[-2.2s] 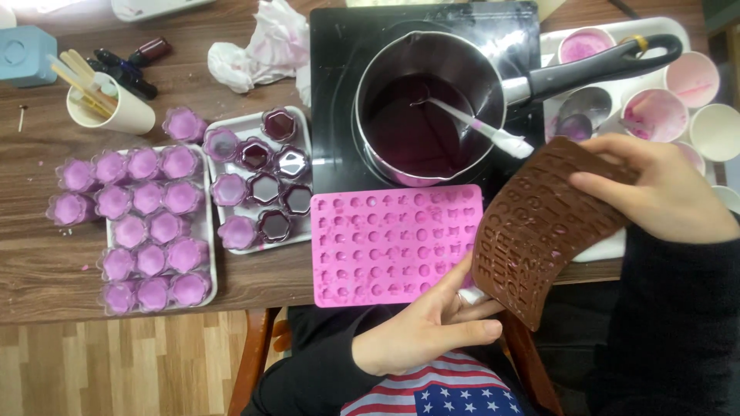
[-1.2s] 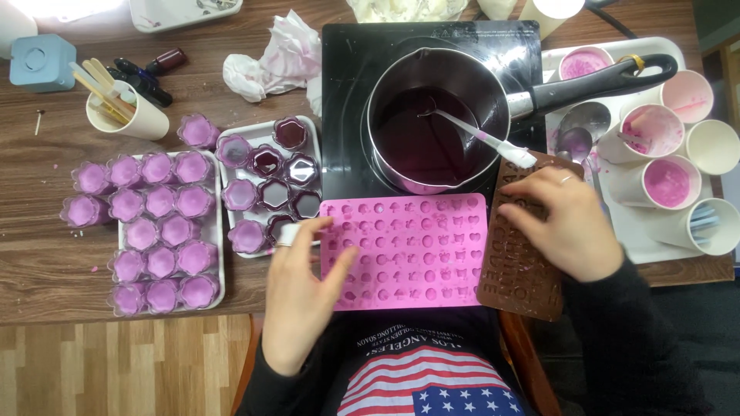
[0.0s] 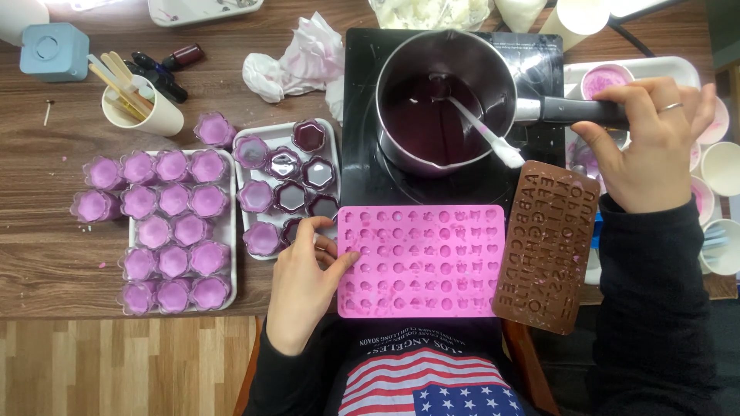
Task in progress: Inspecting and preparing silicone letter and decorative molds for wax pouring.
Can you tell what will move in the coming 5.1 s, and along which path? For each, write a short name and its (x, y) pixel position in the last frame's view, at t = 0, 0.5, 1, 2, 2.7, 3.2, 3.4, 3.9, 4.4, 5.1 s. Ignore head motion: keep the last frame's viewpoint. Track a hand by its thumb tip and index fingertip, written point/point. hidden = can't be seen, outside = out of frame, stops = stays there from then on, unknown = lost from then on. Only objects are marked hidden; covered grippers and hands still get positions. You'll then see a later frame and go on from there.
pink silicone shapes mold: (421, 261) (417, 261) (415, 263) (402, 257) (416, 246) (469, 95) (489, 51) (500, 17) (490, 47) (495, 44)
steel saucepan with black handle: (446, 102) (468, 100) (463, 124) (479, 134) stops
left hand: (356, 254)/(329, 223) (351, 254)/(339, 236) (349, 255)/(337, 251) (326, 250)/(319, 250) (290, 244)/(285, 235) (357, 62)/(358, 64) (380, 14)/(384, 15) (463, 55)/(451, 37) (473, 89)/(447, 2) (466, 69)/(449, 15)
right hand: (590, 141)/(608, 120) (609, 151)/(633, 133) (600, 147)/(621, 122) (476, 248)/(490, 243) (532, 228)/(514, 227) (590, 72)/(587, 75) (601, 32)/(604, 34) (529, 62)/(537, 60) (496, 93)/(515, 72) (509, 95)/outside

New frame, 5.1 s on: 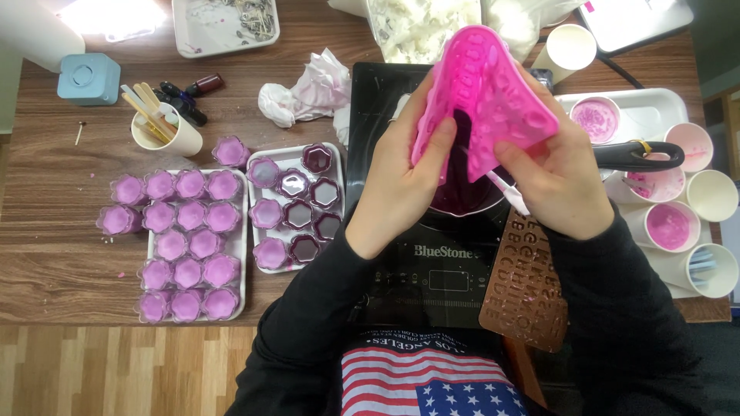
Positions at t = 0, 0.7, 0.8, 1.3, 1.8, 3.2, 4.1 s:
pink silicone shapes mold: (480, 98) (464, 108) (461, 109) (476, 109) (482, 114) (477, 111) (470, 120)
left hand: (451, 123)/(437, 72) (448, 116)/(436, 64) (454, 121)/(440, 65) (469, 146)/(446, 67) (439, 127)/(443, 78) (432, 139)/(439, 67) (435, 144)/(449, 86)
right hand: (494, 145)/(515, 56) (492, 145)/(493, 60) (483, 157)/(475, 73) (482, 156)/(502, 58) (487, 166)/(472, 151) (501, 159)/(492, 77) (492, 160)/(470, 100)

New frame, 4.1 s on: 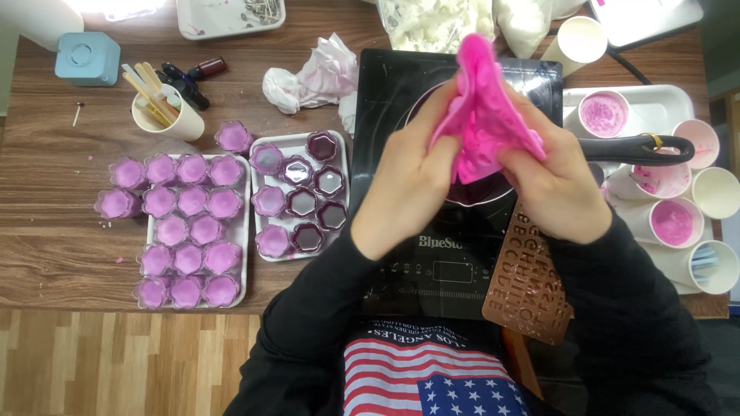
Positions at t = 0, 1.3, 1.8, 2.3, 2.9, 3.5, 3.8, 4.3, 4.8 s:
pink silicone shapes mold: (482, 111) (487, 99) (526, 96) (512, 96) (481, 109) (483, 82) (465, 96) (473, 92) (495, 78)
left hand: (446, 135)/(461, 75) (454, 142)/(444, 58) (487, 183)/(467, 70) (475, 142)/(459, 73) (496, 134)/(467, 73) (452, 113)/(436, 48) (454, 112)/(438, 55) (466, 123)/(450, 57) (456, 110)/(448, 55)
right hand: (502, 153)/(483, 90) (504, 151)/(486, 95) (547, 134)/(537, 71) (539, 134)/(531, 87) (512, 133)/(492, 111) (503, 134)/(499, 71) (488, 139)/(471, 88) (491, 139)/(478, 80) (516, 118)/(513, 58)

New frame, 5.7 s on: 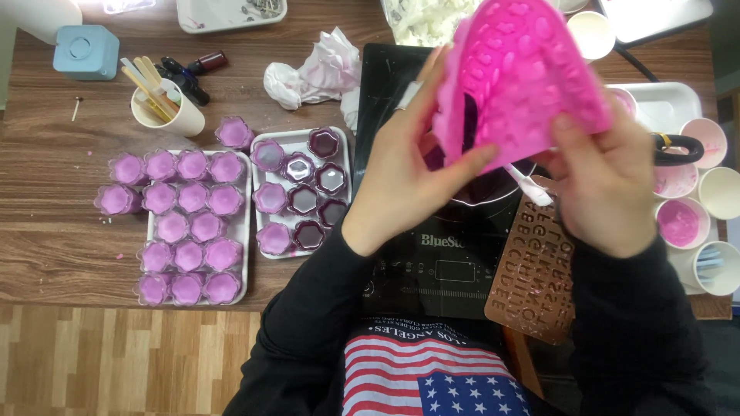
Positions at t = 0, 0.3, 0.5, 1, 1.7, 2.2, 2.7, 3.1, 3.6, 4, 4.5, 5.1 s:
pink silicone shapes mold: (515, 83) (518, 79) (496, 71) (507, 83) (514, 82) (449, 206) (418, 266) (411, 267) (407, 271) (396, 284) (400, 282) (403, 286)
left hand: (491, 153)/(446, 49) (453, 118)/(464, 93) (450, 112)/(460, 85) (460, 118)/(451, 50) (414, 101)/(429, 82) (333, 185)/(340, 152) (341, 254)/(338, 216) (360, 256)/(359, 236) (360, 256)/(356, 238) (375, 269)/(373, 250) (386, 271)/(386, 253) (385, 275)/(387, 252)
right hand: (556, 118)/(545, 69) (581, 108)/(546, 97) (575, 110)/(534, 95) (570, 105)/(525, 64) (633, 105)/(573, 79) (601, 148)/(513, 157) (495, 259)/(489, 220) (469, 262)/(473, 234) (473, 265)/(488, 240) (411, 278)/(405, 256) (395, 260)/(390, 240) (396, 262)/(394, 243)

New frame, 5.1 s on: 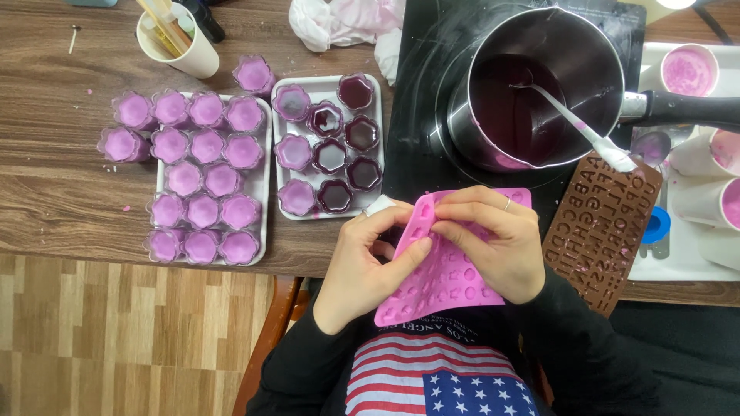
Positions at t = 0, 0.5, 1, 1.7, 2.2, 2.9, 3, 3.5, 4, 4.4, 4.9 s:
pink silicone shapes mold: (445, 257) (457, 240) (466, 226) (466, 232) (466, 229) (463, 234) (463, 235) (464, 235) (465, 234) (464, 234) (476, 234)
long metal spoon with white handle: (577, 124) (577, 124) (577, 124) (577, 124) (577, 124) (590, 116) (593, 105) (560, 134) (573, 171) (588, 134) (577, 127)
left hand: (428, 244)/(429, 219) (408, 217)/(403, 197) (405, 196)/(378, 176) (412, 190)/(380, 168) (414, 180)/(389, 147) (411, 184)/(394, 157) (412, 182)/(393, 156) (411, 184)/(393, 157) (412, 187)/(391, 156) (407, 191)/(380, 154) (429, 193)/(401, 155)
right hand: (437, 230)/(438, 210) (496, 217)/(497, 199) (599, 108)/(596, 100) (575, 120)/(578, 108) (599, 113)/(613, 110) (611, 141)/(632, 129) (626, 125)/(646, 106) (635, 133)/(631, 121) (631, 197)/(644, 191) (672, 146)/(672, 128) (634, 164)/(651, 144)

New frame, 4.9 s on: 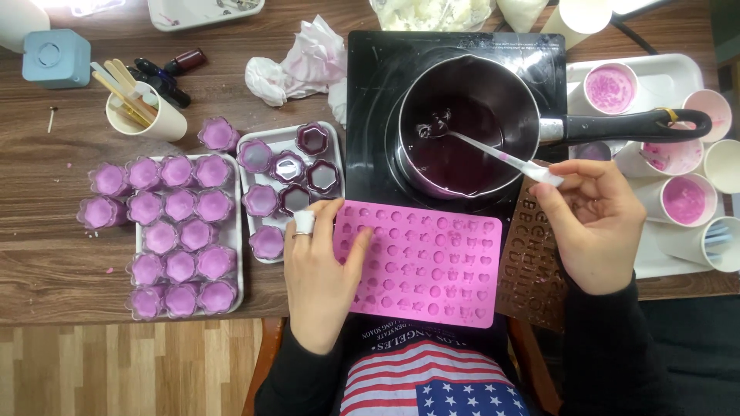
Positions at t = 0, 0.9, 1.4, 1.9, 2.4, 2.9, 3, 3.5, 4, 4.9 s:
brown silicone letter mold: (534, 257) (606, 241) (612, 246) (674, 259) (515, 298) (447, 276) (442, 274) (429, 263) (415, 267) (369, 302)
pink silicone shapes mold: (416, 263) (428, 243) (428, 243) (428, 243) (428, 243) (428, 243) (428, 243) (428, 243) (415, 309) (384, 338)
left hand: (368, 230)/(338, 199) (558, 287)/(558, 240) (570, 293)/(556, 238) (614, 375)/(609, 259) (438, 305)/(471, 284) (356, 280)/(389, 263) (354, 282)/(385, 264) (333, 267)/(357, 250) (351, 254)/(329, 230) (311, 284)/(283, 246)
right hand: (545, 185)/(556, 167) (616, 242)/(638, 226) (612, 243)/(638, 219) (659, 239)/(696, 224) (545, 274)/(553, 255) (474, 305)/(467, 286) (474, 310)/(461, 289) (492, 297)/(478, 273) (503, 255)/(514, 230) (455, 271)/(465, 234)

